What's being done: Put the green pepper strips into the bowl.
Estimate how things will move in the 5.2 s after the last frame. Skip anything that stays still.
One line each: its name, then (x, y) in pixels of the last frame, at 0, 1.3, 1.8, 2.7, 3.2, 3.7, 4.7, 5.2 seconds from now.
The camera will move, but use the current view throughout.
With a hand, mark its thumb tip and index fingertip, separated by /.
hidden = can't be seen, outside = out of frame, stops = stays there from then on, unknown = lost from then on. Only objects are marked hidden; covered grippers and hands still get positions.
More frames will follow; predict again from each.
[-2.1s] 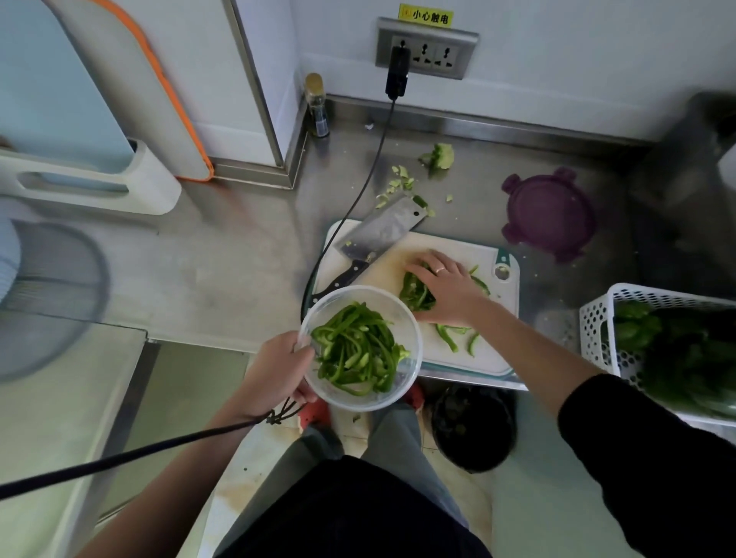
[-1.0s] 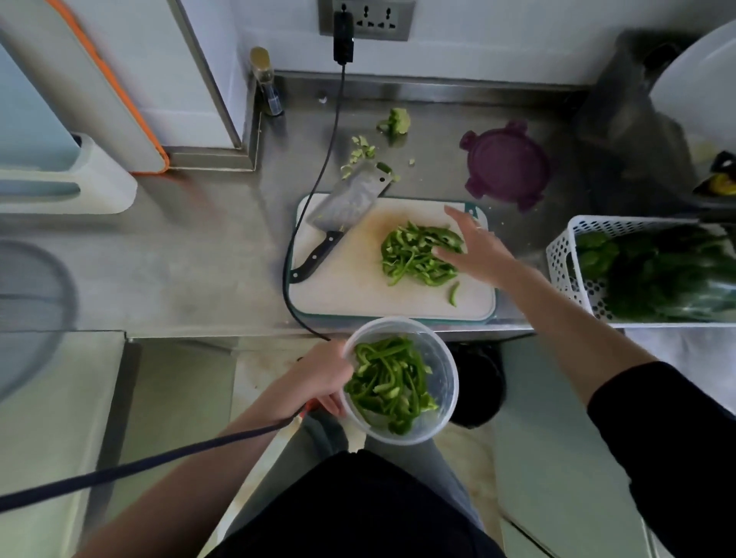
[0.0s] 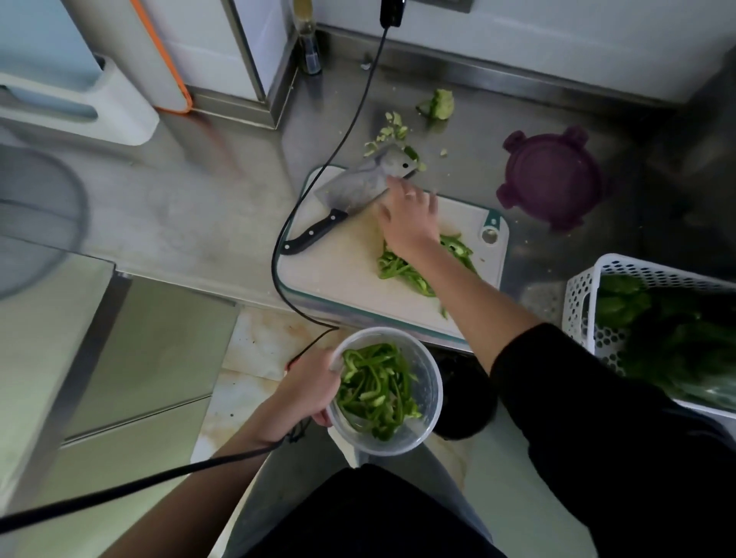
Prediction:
clear round plastic bowl: (383, 390) (387, 405) (386, 402) (395, 403) (396, 408) (401, 399) stops
bunch of green pepper strips: (405, 268) (404, 284) (402, 292) (401, 293) (401, 293) (389, 325) (385, 371) hidden
left hand: (338, 362)/(346, 363) (336, 381)/(354, 388) (340, 382)/(344, 393) (353, 407)/(355, 384) (354, 407)/(365, 402) (357, 391)/(366, 393) (368, 387)/(378, 393) (370, 402)/(377, 385)
right hand: (378, 202)/(388, 175) (405, 274)/(404, 250) (399, 304)/(400, 280) (411, 292)/(403, 272) (418, 290)/(410, 273) (405, 323)/(394, 308) (387, 363)/(374, 332) (437, 328)/(446, 297)

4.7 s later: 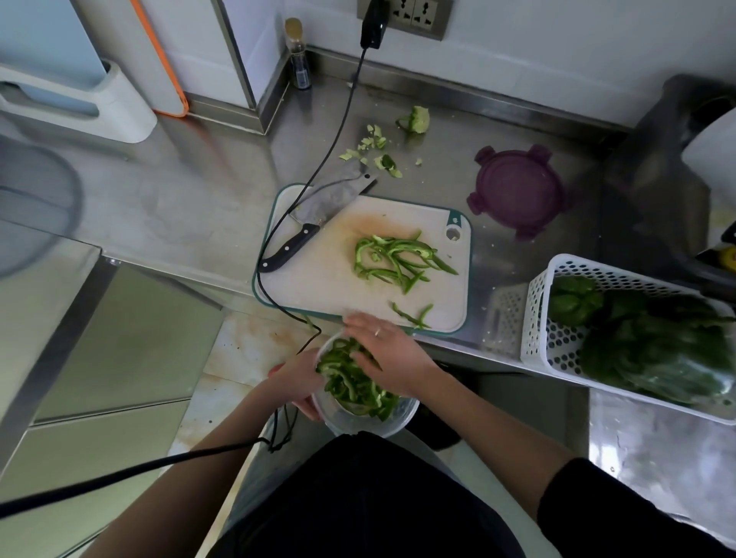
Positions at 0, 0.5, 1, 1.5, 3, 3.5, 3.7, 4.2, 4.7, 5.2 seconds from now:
bunch of green pepper strips: (397, 259) (397, 259) (397, 259) (397, 259) (379, 257) (372, 287) (382, 288) (382, 288) (355, 346) (363, 359)
left hand: (334, 372)/(342, 378) (335, 387)/(344, 372) (341, 378)/(345, 372) (334, 389)/(346, 370) (324, 387)/(338, 359) (324, 401)/(343, 368) (322, 394)/(340, 366) (324, 384)/(334, 364) (322, 383)/(331, 369) (320, 386)/(332, 361)
right hand: (353, 349)/(342, 321) (403, 319)/(413, 291) (386, 378)/(373, 369) (419, 332)/(400, 314) (365, 264)/(372, 224) (370, 294)/(359, 273) (396, 259)/(395, 233) (423, 267)/(432, 242) (353, 345)/(340, 330) (421, 271)/(426, 248)

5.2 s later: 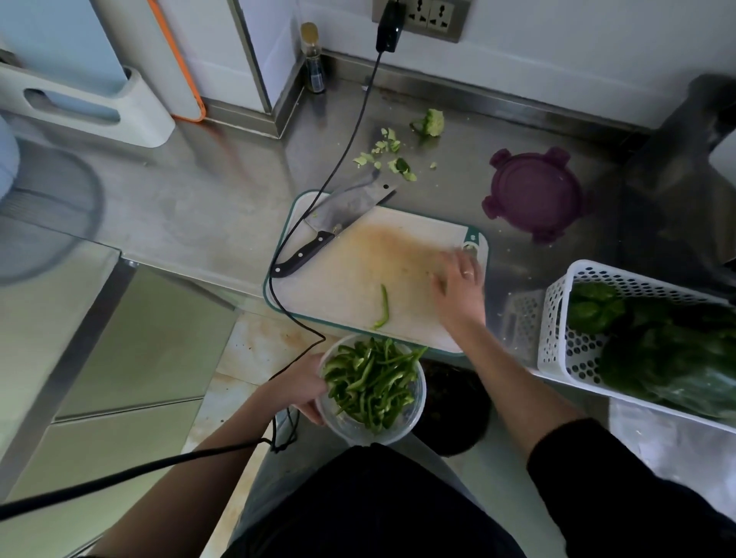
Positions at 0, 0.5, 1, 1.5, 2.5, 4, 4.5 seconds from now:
clear round plastic bowl: (370, 389) (368, 390) (371, 391) (369, 391) (376, 353) (427, 187) (424, 215)
purple clip-on lid: (536, 193) (536, 193) (536, 193) (536, 193) (536, 193) (536, 194) (549, 140)
left hand: (333, 390)/(346, 366) (335, 391)/(346, 376) (335, 387)/(345, 376) (334, 388)/(345, 381) (320, 354)/(337, 324) (383, 189)/(391, 165) (395, 173)/(376, 192)
right hand: (436, 276)/(441, 253) (380, 348)/(369, 342) (382, 399)/(361, 387) (377, 390)/(365, 359) (419, 322)/(418, 324) (490, 221)/(498, 205) (646, 141)/(624, 149)

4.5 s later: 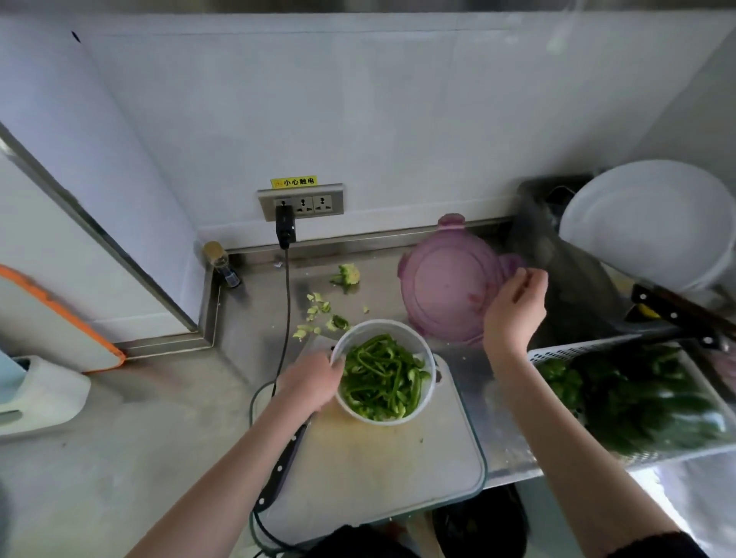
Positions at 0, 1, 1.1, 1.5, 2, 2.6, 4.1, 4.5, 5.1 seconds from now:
clear round plastic bowl: (383, 372) (381, 376) (381, 376) (379, 374) (383, 374) (381, 376) (386, 384) (400, 392) (397, 390)
purple clip-on lid: (455, 284) (381, 371) (381, 370) (380, 368) (383, 369) (382, 370) (387, 379) (401, 387) (398, 385)
left hand: (341, 348)/(330, 368) (342, 343)/(326, 348) (346, 342)/(331, 340) (381, 351)/(356, 312) (377, 345)/(343, 313) (375, 320)/(373, 301) (348, 351)/(345, 341) (395, 355)/(386, 323) (379, 355)/(364, 336)
right hand: (526, 272)/(513, 277) (439, 342)/(443, 355) (438, 340)/(441, 349) (403, 342)/(414, 321) (427, 340)/(420, 345) (385, 322)/(385, 304) (434, 352)/(434, 350) (434, 405)/(469, 401) (450, 381)/(463, 365)

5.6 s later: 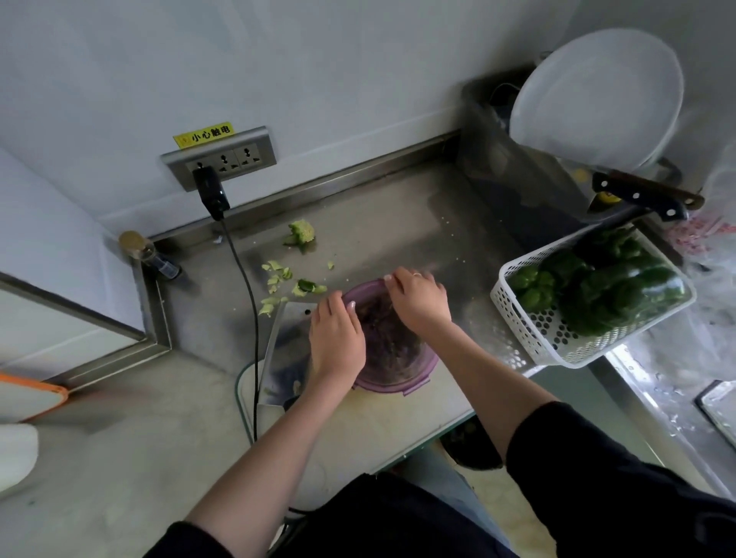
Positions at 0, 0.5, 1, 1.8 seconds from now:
clear round plastic bowl: (386, 339) (400, 349) (392, 347) (374, 237)
purple clip-on lid: (386, 335) (401, 345) (392, 342) (375, 231)
left hand: (349, 304)/(340, 302) (378, 305)/(364, 284) (359, 325)/(334, 318) (350, 251)/(344, 238)
right hand: (390, 272)/(392, 284) (445, 358)/(433, 362) (428, 344)/(432, 343) (418, 227)/(424, 217)

